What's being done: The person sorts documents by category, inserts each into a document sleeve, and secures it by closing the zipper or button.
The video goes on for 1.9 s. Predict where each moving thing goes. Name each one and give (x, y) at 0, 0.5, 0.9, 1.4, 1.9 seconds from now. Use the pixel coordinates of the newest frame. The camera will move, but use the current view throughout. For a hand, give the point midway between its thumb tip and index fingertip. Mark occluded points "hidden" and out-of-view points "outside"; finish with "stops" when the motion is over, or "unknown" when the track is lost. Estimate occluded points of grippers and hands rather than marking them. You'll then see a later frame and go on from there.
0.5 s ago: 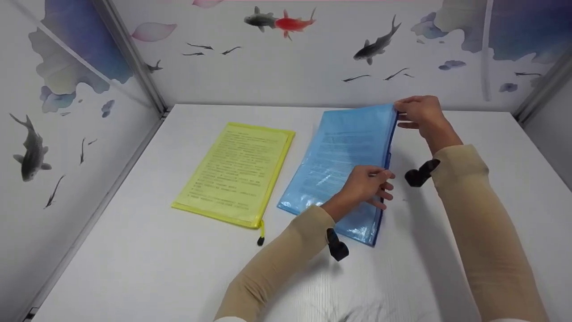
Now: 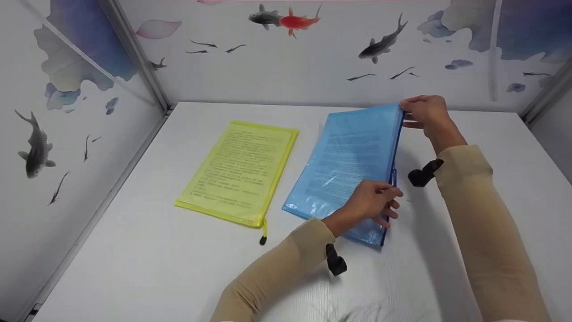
left hand: (404, 197) (403, 223) (399, 230) (396, 238) (394, 258)

